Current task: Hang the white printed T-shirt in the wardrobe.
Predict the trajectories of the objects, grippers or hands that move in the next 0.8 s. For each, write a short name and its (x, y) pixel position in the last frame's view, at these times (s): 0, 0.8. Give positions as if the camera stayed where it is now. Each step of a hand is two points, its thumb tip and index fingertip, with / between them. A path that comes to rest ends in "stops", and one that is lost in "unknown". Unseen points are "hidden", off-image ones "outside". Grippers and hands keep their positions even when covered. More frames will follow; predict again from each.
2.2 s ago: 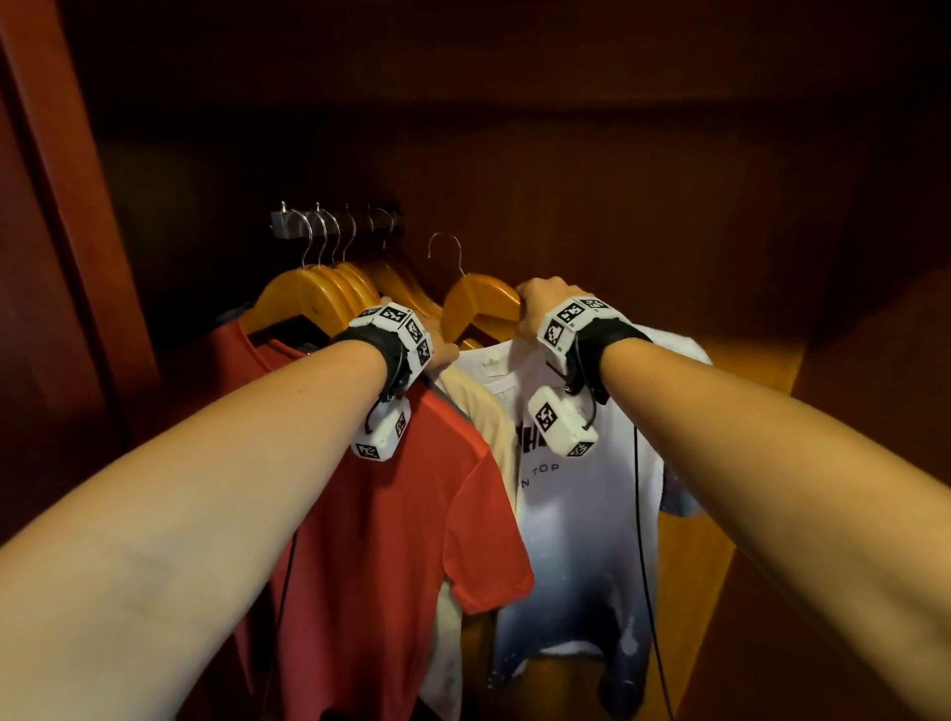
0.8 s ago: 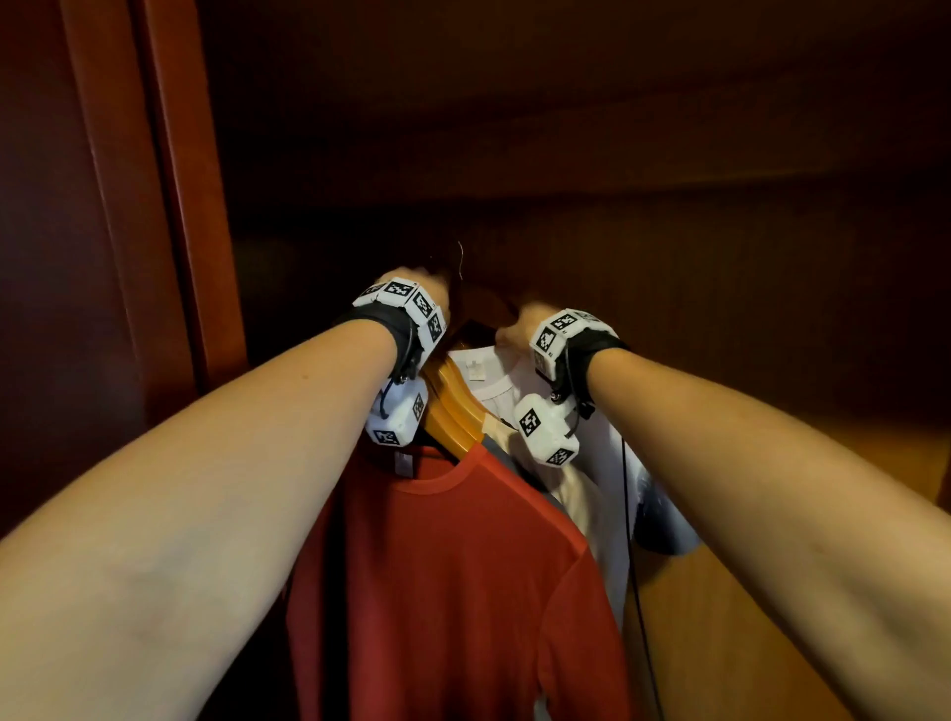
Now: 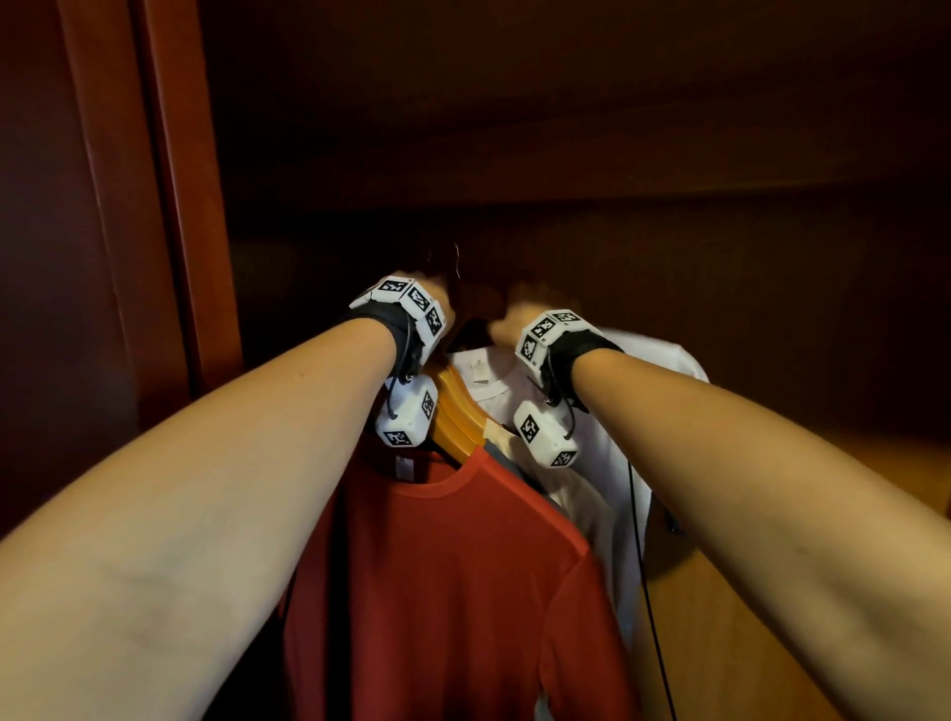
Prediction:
white printed T-shirt: (606, 468) (612, 521)
wooden hanger: (475, 305) (473, 359)
left hand: (438, 314)/(428, 292) (442, 337)/(430, 323)
right hand: (492, 326)/(509, 329) (469, 386)/(483, 374)

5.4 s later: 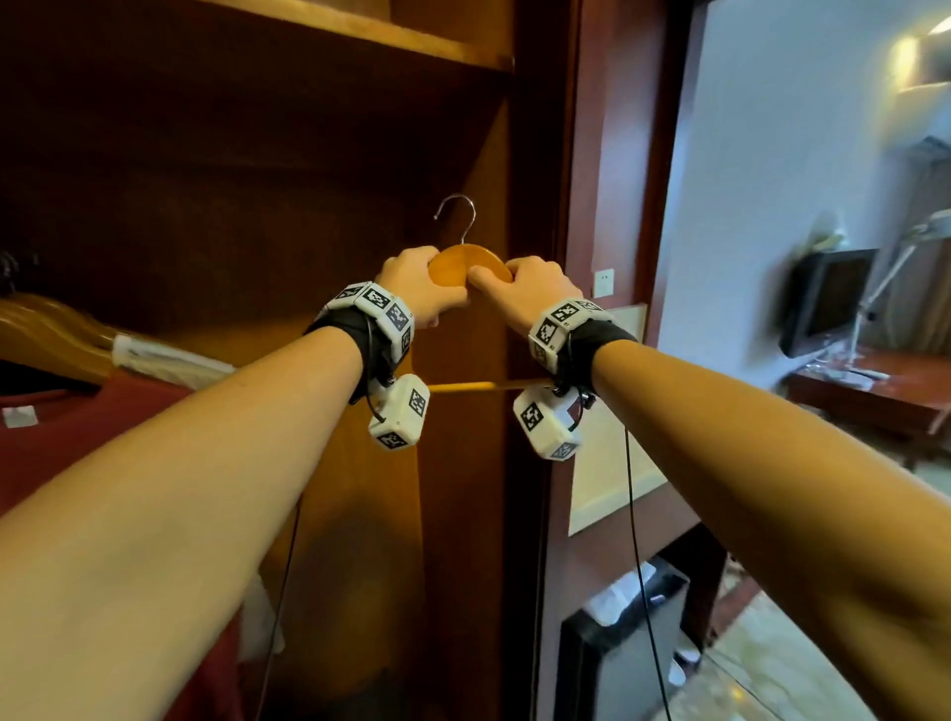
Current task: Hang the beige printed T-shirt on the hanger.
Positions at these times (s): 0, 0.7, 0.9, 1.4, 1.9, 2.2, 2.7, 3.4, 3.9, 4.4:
wooden hanger: (467, 265) (753, 295) (847, 335) outside outside (939, 300) (942, 290) outside outside outside
left hand: (468, 293)/(446, 285) (755, 334)/(731, 324) (855, 365)/(818, 354) outside outside/(939, 315) (937, 318)/(928, 311) (940, 300)/(931, 302) outside outside outside
right hand: (466, 269)/(491, 299) (761, 296)/(791, 343) (848, 338)/(886, 390) outside outside (944, 306)/(950, 318) (942, 296)/(948, 302) outside outside outside

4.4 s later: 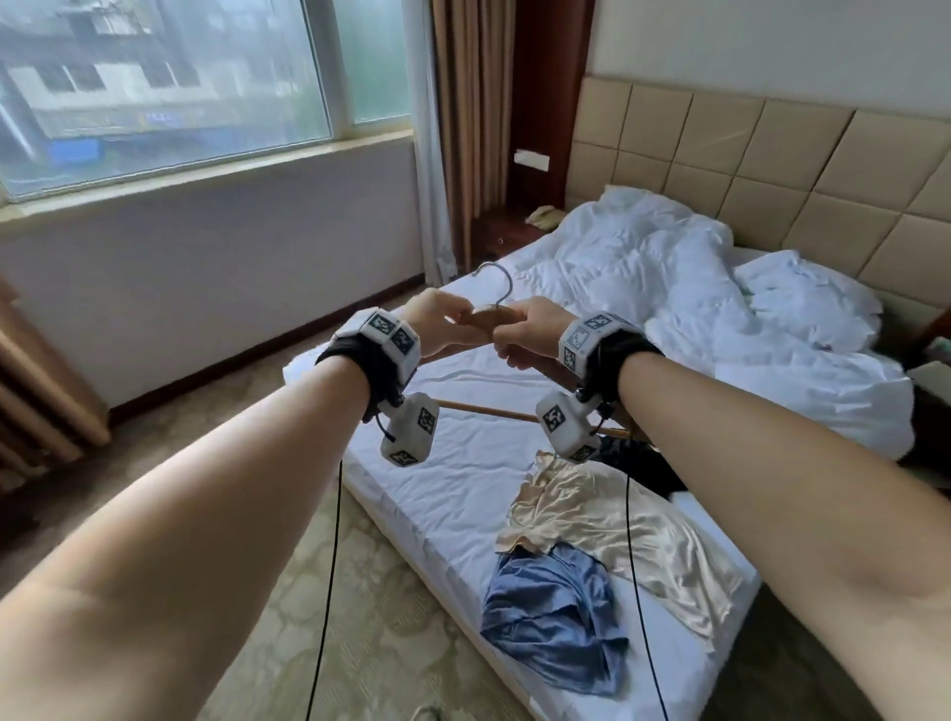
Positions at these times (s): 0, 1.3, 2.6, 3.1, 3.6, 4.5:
wooden hanger: (492, 318) (577, 429) (573, 454) (575, 452) (590, 410) (661, 239)
beige printed T-shirt: (621, 532) (621, 532) (612, 528) (606, 512) (582, 463) (616, 362)
left hand: (487, 338)/(469, 337) (526, 424)/(528, 428) (533, 490)/(532, 493) (543, 464)/(533, 470) (574, 410)/(571, 413) (644, 251)/(648, 260)
right hand: (499, 345)/(494, 342) (579, 445)/(585, 441) (572, 467)/(572, 459) (570, 463)/(570, 460) (586, 420)/(585, 423) (646, 250)/(646, 262)

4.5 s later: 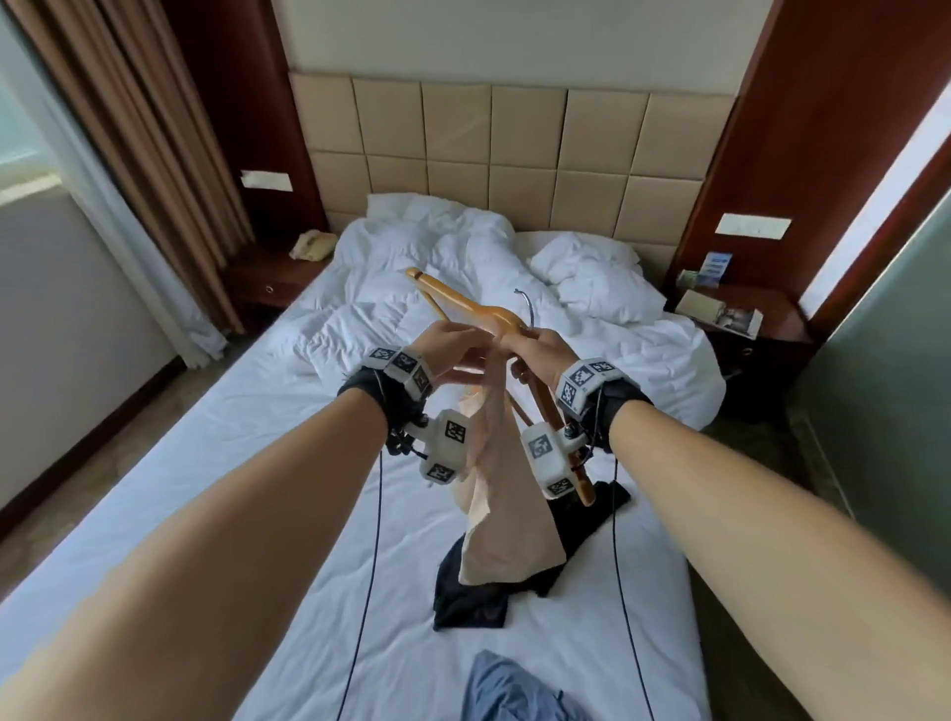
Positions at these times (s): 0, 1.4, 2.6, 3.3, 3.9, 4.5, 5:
wooden hanger: (505, 323) (433, 298) (516, 410) (522, 425) (521, 348) (522, 258) (531, 252)
beige printed T-shirt: (502, 483) (401, 488) (411, 514) (431, 523) (354, 493) (335, 452) (320, 418)
left hand: (489, 344)/(498, 352) (398, 425)/(385, 440) (341, 390)/(332, 397) (337, 411)/(355, 412) (375, 330)/(384, 334) unknown
right hand: (493, 344)/(495, 356) (400, 329)/(412, 337) (506, 439)/(509, 436) (508, 452)/(510, 457) (516, 371)/(517, 375) (541, 212)/(523, 282) (552, 209)/(536, 275)

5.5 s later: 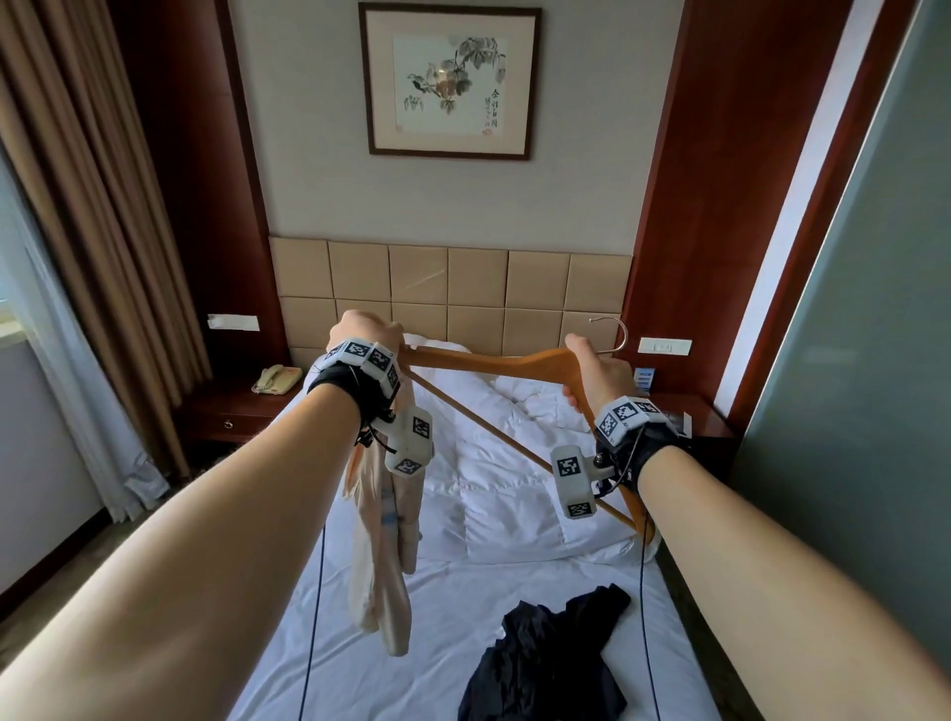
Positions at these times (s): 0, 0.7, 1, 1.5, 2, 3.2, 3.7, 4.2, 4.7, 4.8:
wooden hanger: (559, 367) (503, 344) (499, 331) (512, 329) (494, 324) (476, 343) (479, 323) (495, 313) (496, 305) (493, 303)
beige printed T-shirt: (383, 502) (433, 497) (453, 492) (458, 501) (457, 487) (446, 497) (455, 488) (470, 469) (485, 473) (488, 474)
left hand: (393, 330)/(396, 342) (457, 340)/(453, 352) (475, 311)/(469, 324) (529, 293)/(498, 320) (531, 299)/(487, 329) (496, 318)/(467, 330) (486, 292)/(452, 308) (497, 278)/(462, 296) stops
right hand: (571, 335)/(567, 381) (495, 362)/(505, 355) (505, 360)/(498, 345) (498, 344)/(500, 340) (486, 345)/(484, 321) (508, 344)/(507, 363) unknown

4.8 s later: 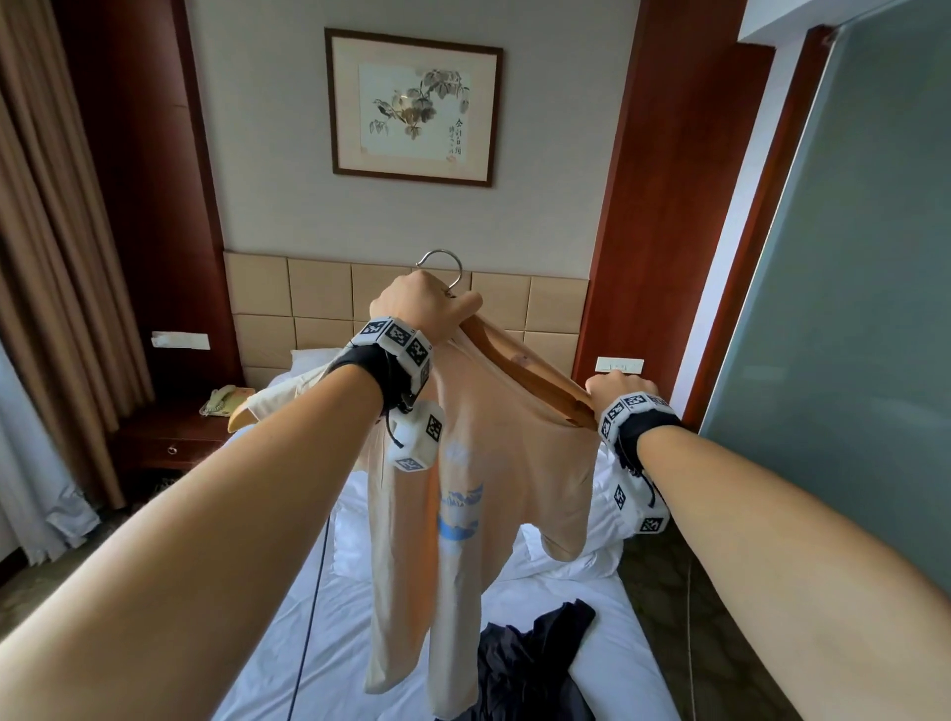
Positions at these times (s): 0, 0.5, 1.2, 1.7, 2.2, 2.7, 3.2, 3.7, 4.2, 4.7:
wooden hanger: (470, 326) (473, 324) (501, 359) (576, 405) (591, 450) (543, 455) (477, 469) (435, 469) (388, 475) (351, 494)
beige printed T-shirt: (464, 494) (474, 489) (499, 520) (597, 593) (592, 652) (511, 649) (410, 640) (360, 636) (351, 652) (342, 654)
left hand: (467, 301)/(436, 316) (469, 299)/(439, 316) (499, 329)/(467, 351) (580, 369)/(545, 413) (513, 455)/(512, 496) (368, 507)/(371, 514) (284, 520)/(285, 526) (222, 525)/(226, 522) (276, 485)/(287, 477) (348, 479)/(333, 501)
right hand: (608, 406)/(601, 400) (617, 396)/(602, 389) (556, 367)/(546, 391) (600, 441)/(598, 437) (625, 482)/(627, 470) (561, 484)/(578, 478) (495, 494)/(508, 493) (446, 495)/(464, 491) (400, 509)/(418, 503) (366, 522)/(374, 504)

